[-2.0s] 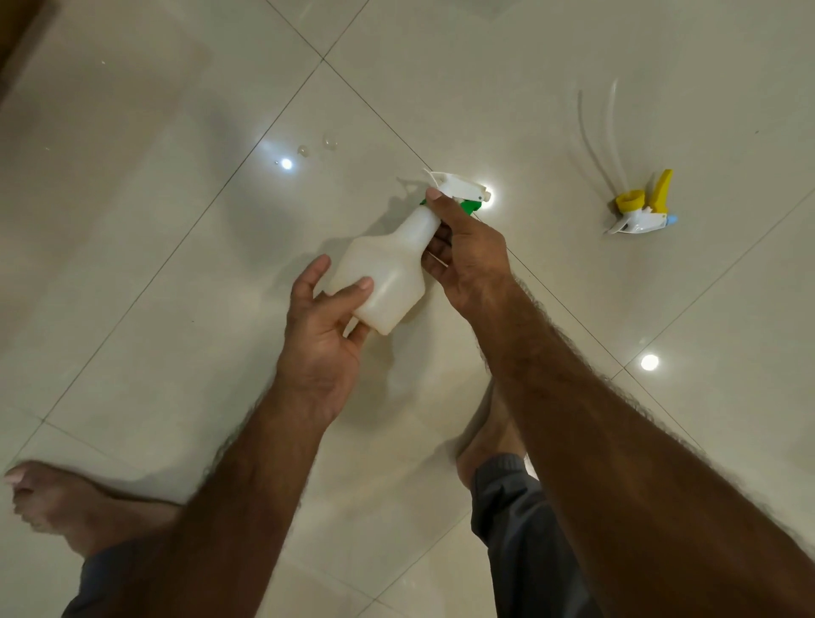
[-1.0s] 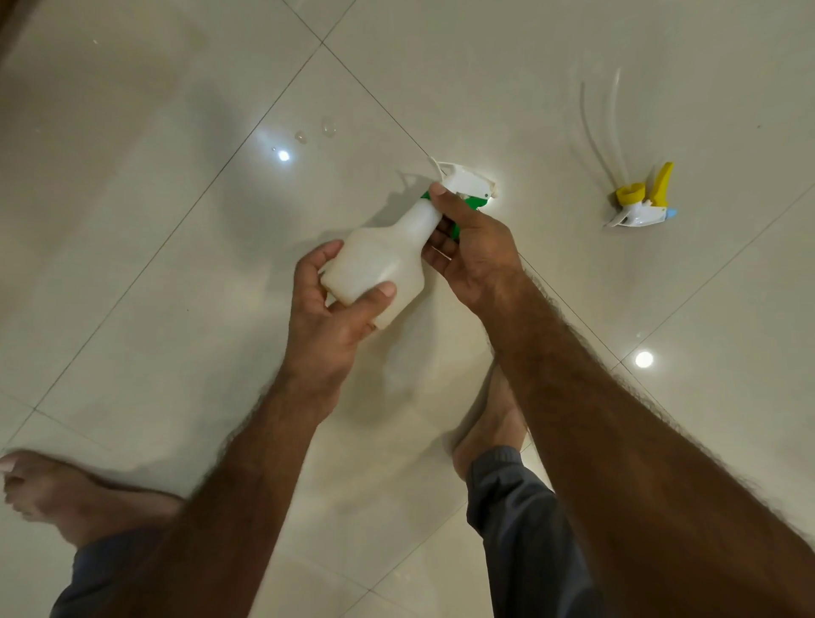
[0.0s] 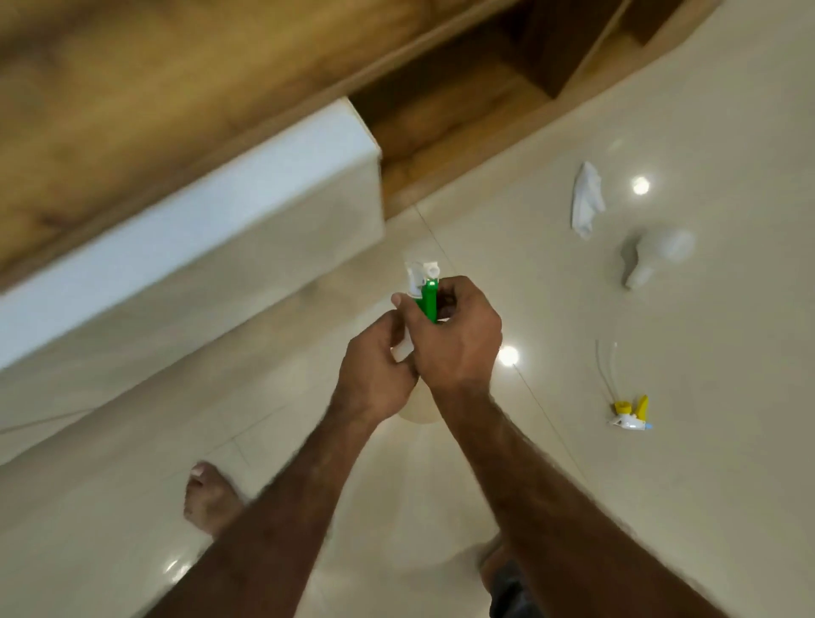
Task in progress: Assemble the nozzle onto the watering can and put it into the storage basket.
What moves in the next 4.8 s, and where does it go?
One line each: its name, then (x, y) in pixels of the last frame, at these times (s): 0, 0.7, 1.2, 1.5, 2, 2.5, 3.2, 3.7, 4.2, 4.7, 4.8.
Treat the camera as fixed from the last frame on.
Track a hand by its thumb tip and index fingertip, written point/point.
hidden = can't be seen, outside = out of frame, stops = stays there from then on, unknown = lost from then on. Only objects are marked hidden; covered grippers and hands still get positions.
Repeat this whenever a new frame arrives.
spray bottle with green and white nozzle: (420, 334) outside hidden outside outside outside hidden hidden hidden hidden hidden
translucent white bottle body: (658, 252) (658, 252) (658, 252) (658, 252) (658, 252) (658, 252) (658, 252) (658, 252) (658, 252) (630, 269) (626, 272)
left hand: (426, 349)/(419, 309) outside unknown
right hand: (398, 292)/(424, 295) outside outside outside outside outside (362, 354)/(369, 305) (638, 412)/(646, 393) (624, 405)/(627, 396) (619, 415)/(622, 395) (621, 415)/(620, 398)

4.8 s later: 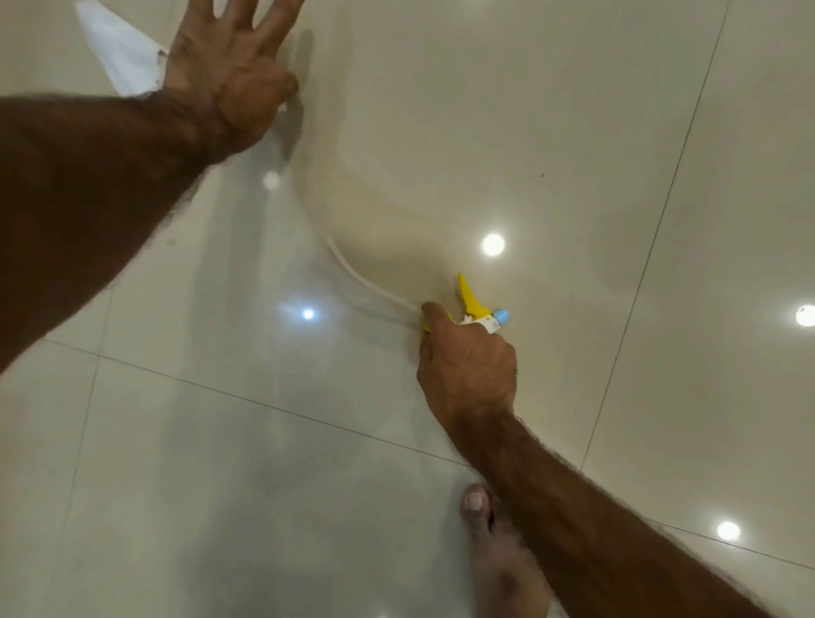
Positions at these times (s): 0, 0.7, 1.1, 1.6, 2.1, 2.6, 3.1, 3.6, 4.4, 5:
yellow and white spray nozzle with blue tip: (471, 322) (389, 381) (213, 446) (48, 507) outside outside outside outside outside outside
translucent white bottle body: (267, 112) (83, 388) outside outside outside outside outside outside outside outside
left hand: (243, 126)/(269, 86) (166, 395)/(170, 353) outside outside outside outside outside outside outside outside
right hand: (442, 339)/(430, 308) (377, 461)/(363, 443) (219, 528)/(196, 518) (54, 591)/(24, 592) outside outside outside outside outside outside

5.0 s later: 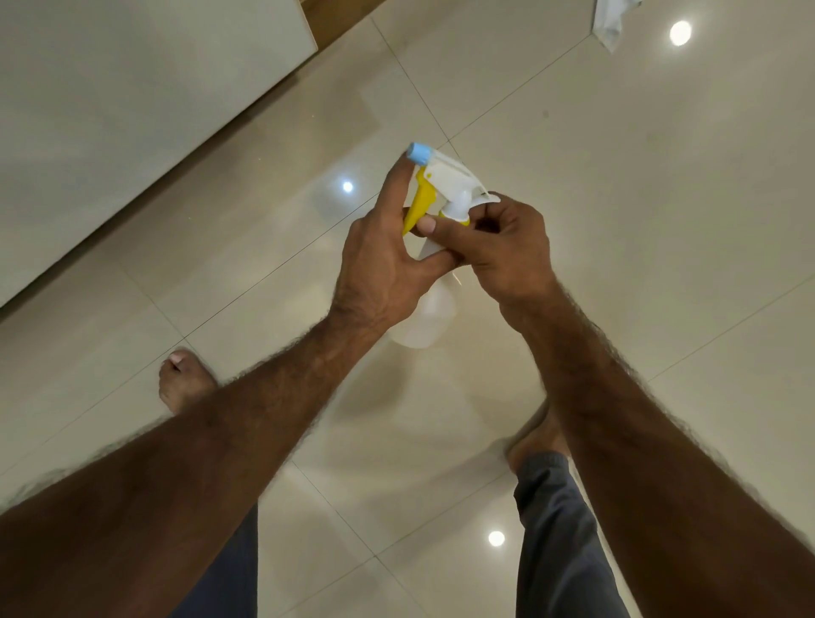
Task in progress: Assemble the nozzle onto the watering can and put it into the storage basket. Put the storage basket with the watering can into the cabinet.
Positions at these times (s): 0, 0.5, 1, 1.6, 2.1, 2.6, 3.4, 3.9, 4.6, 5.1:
yellow and white spray nozzle with blue tip: (444, 189) (454, 178) (455, 182) (444, 167) (402, 158) hidden hidden outside outside outside
translucent white bottle body: (425, 306) (431, 295) (425, 293) (418, 286) (388, 293) hidden hidden outside outside outside
left hand: (465, 246)/(411, 155) (476, 234)/(409, 125) (475, 238)/(412, 131) (463, 219)/(398, 122) (433, 212)/(379, 132) unknown
right hand: (425, 228)/(453, 240) (442, 230)/(461, 220) (443, 233)/(449, 218) (438, 223)/(454, 200) (388, 208)/(405, 207) unknown

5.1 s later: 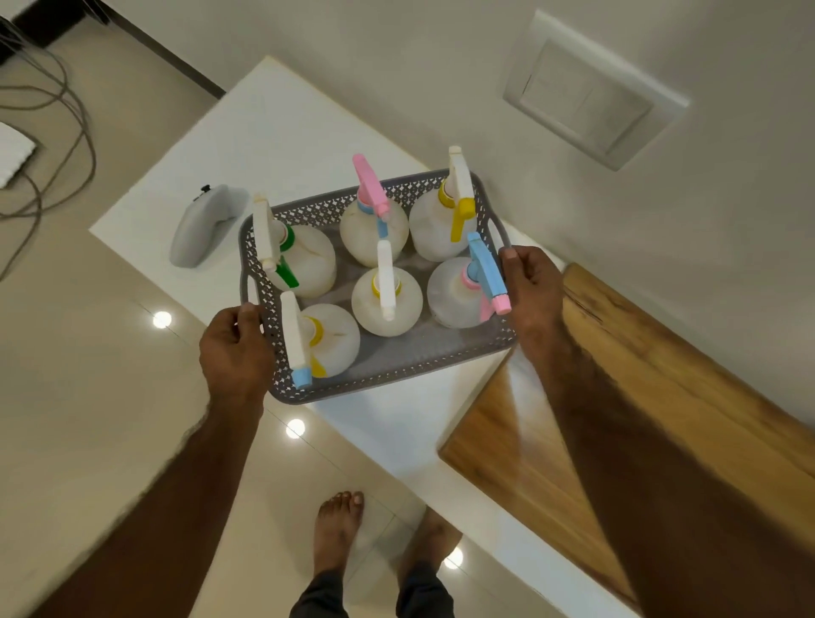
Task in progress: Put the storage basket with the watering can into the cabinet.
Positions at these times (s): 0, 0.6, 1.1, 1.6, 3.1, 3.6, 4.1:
spray bottle with green and white nozzle: (298, 257) (303, 265) (397, 316) (688, 617) outside outside outside
yellow and white spray nozzle with blue tip: (299, 339) (290, 347) (338, 401) outside outside outside outside
translucent white bottle body: (326, 339) (317, 354) (372, 417) outside outside outside outside
gray perforated storage basket: (378, 285) (380, 306) (438, 375) (610, 617) outside (744, 597) (766, 602)
left hand: (244, 307)/(262, 313) (233, 307)/(254, 319) (311, 339)/(322, 355) outside/(568, 605) outside unknown
right hand: (511, 252)/(498, 261) (523, 302)/(509, 312) (648, 455)/(605, 454) outside outside outside outside

